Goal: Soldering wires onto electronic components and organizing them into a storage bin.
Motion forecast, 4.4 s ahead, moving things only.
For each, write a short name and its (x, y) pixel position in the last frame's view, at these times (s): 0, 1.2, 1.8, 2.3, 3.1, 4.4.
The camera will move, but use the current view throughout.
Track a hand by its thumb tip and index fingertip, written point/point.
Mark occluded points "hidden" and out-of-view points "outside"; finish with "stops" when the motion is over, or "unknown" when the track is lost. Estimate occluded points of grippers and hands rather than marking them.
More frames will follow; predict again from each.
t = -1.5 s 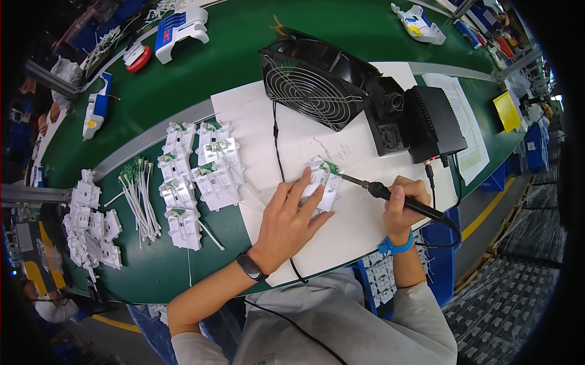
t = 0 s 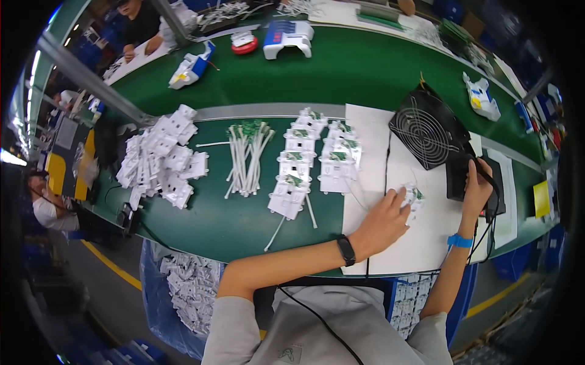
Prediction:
black soldering iron: (481, 172) (467, 166) stops
white plastic housing with green board: (410, 203) (338, 193) stops
white plastic housing: hidden (180, 194) (180, 194) (198, 205) (204, 196) (240, 212)
small green circuit board with white wire: hidden hidden hidden (246, 111) (248, 82) (233, 196)
left hand: (405, 227)/(406, 205) (202, 197)/(175, 188) (189, 193)/(162, 187) (207, 210)/(190, 185) (186, 198)/(203, 168) (213, 200)/(247, 181)
right hand: (472, 161)/(476, 158) (362, 260)/(357, 248) (247, 135)/(249, 123) (242, 120)/(243, 104) (256, 89)/(251, 70) (243, 202)/(228, 184)

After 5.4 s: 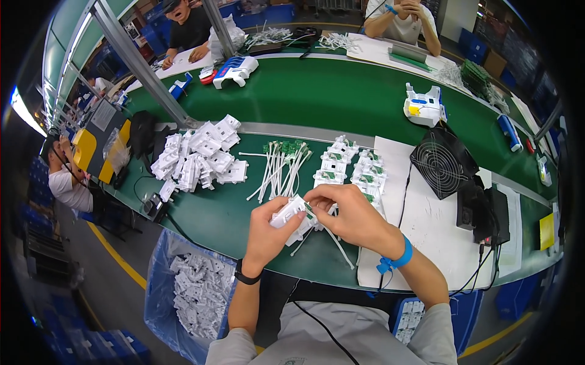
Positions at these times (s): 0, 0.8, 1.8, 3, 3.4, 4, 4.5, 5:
black soldering iron: (477, 197) (477, 197) (472, 237) (455, 254) stops
white plastic housing: (294, 219) (369, 192) (423, 231) (416, 233) (416, 234) (417, 231) (417, 231) (413, 226)
small green circuit board with white wire: (310, 213) (383, 189) (430, 228) (423, 236) (423, 237) (424, 236) (423, 235) (420, 231)
left hand: (305, 217)/(301, 207) (378, 195)/(371, 193) (418, 244)/(425, 216) (404, 243)/(424, 231) (403, 243)/(423, 232) (404, 241)/(424, 231) (403, 240)/(423, 231) (399, 234)/(420, 228)
right hand: (317, 210)/(308, 200) (395, 241)/(402, 219) (474, 232)/(474, 236) (457, 249)/(458, 254) (458, 251)/(458, 255) (453, 251)/(455, 254) stops

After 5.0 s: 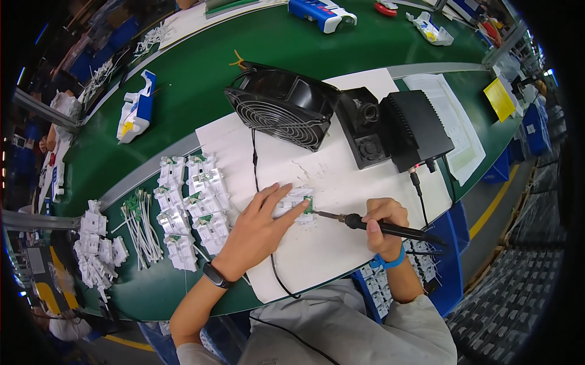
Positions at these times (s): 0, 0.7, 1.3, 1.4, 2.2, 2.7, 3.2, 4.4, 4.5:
black soldering iron: (366, 224) (363, 224) (381, 207) (381, 200) (355, 210) (354, 211) (375, 208) (365, 216) (368, 217)
white plastic housing: (294, 205) (296, 204) (303, 194) stops
small green circuit board with white wire: (308, 205) (309, 205) (311, 187) stops
left hand: (282, 223)/(304, 203) (286, 222)/(306, 202) (305, 216)/(305, 187) (312, 215)/(304, 183) (310, 222)/(302, 198) stops
right hand: (363, 219)/(369, 219) (362, 222)/(368, 219) (384, 201)/(386, 204) (382, 197)/(386, 199) (351, 202)/(359, 202) (351, 201)/(363, 207) (379, 196)/(383, 203) (367, 207)/(377, 212) (371, 208)/(380, 212)

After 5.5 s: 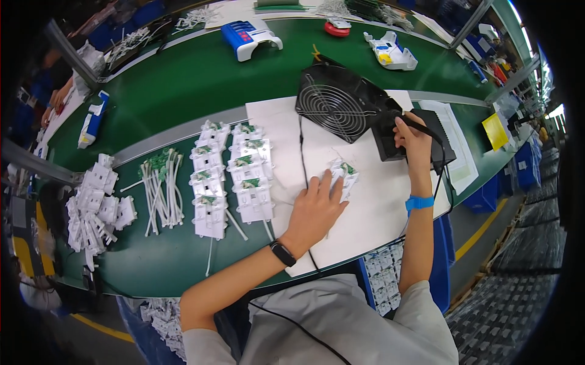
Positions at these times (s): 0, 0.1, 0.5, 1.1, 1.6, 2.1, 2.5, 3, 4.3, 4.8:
white plastic housing: (341, 180) (344, 180) (284, 193) (190, 219) (193, 213) (194, 212) (188, 205) (183, 201) (183, 185) (193, 184)
small green circuit board with white wire: (348, 169) (349, 169) (283, 170) hidden hidden hidden hidden hidden hidden hidden
bunch of white housings with wires: (250, 171) (250, 171) (250, 171) (250, 171) (255, 179) (257, 178) (268, 175) (241, 139) (252, 141) (279, 163)
left hand: (342, 203)/(340, 180) (342, 203)/(340, 178) (286, 216)/(265, 177) (218, 245)/(172, 230) (204, 238)/(180, 211) (234, 221)/(225, 218) (221, 214)/(219, 219) (223, 208)/(219, 215) (227, 193)/(221, 199) (223, 202)/(215, 215)
right hand: (397, 120)/(404, 114) (397, 129)/(405, 122) (364, 178)/(365, 165) (278, 214)/(281, 176) (277, 213)/(292, 209) (288, 187)/(291, 201) (290, 154)/(282, 173) (257, 111)/(257, 128) (267, 135)/(272, 136) (277, 201)/(278, 196)

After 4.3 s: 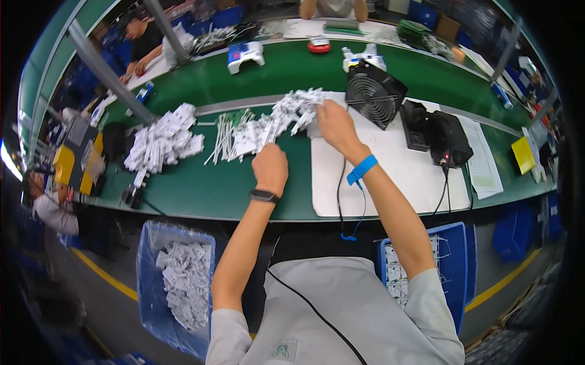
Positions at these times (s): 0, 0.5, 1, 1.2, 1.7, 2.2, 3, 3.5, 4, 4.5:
white plastic housing: (246, 140) (254, 139) (248, 140) (255, 148) (255, 148) (255, 148) (255, 148) (256, 148) (251, 140) hidden
bunch of white housings with wires: (306, 109) (327, 126) (322, 119) (352, 115) (388, 128) (419, 146) (451, 209) (467, 226) (475, 235) (486, 249)
left hand: (279, 151)/(273, 155) (275, 154)/(266, 163) (282, 164)/(270, 167) (283, 173)/(272, 166) (271, 180)/(261, 164) (330, 185)/(326, 157) (238, 155)/(232, 164) (258, 159)/(256, 165) (241, 128)/(237, 130) (195, 114)/(195, 106)
right hand: (317, 107)/(321, 112) (316, 152)/(318, 149) (328, 134)/(329, 134) (369, 126)/(359, 119) (418, 124)/(403, 113) (443, 151)/(432, 136) (488, 225)/(476, 242) (498, 248)/(486, 248) (499, 259)/(492, 247) (496, 273)/(483, 275)

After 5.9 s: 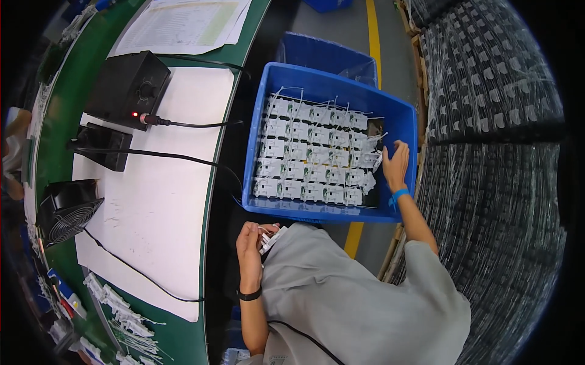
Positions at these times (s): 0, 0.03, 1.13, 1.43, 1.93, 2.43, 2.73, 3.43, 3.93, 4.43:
white plastic housing: (272, 241) (273, 241) (269, 240) (270, 240) (277, 241) (274, 242) (274, 242) (280, 233) (284, 238) (284, 242)
bunch of white housings with wires: (368, 162) (368, 162) (368, 162) (370, 154) (373, 159) (368, 159) (366, 150) (364, 139) (371, 146) (373, 154)
right hand: (386, 146)/(396, 142) (383, 155)/(390, 149) (376, 197)/(373, 183) (387, 157)/(384, 146) (393, 170)/(394, 164) (374, 183)/(381, 178) (369, 141)/(377, 144) (371, 115)/(376, 116) (363, 166)/(374, 155) (380, 178)/(381, 161)

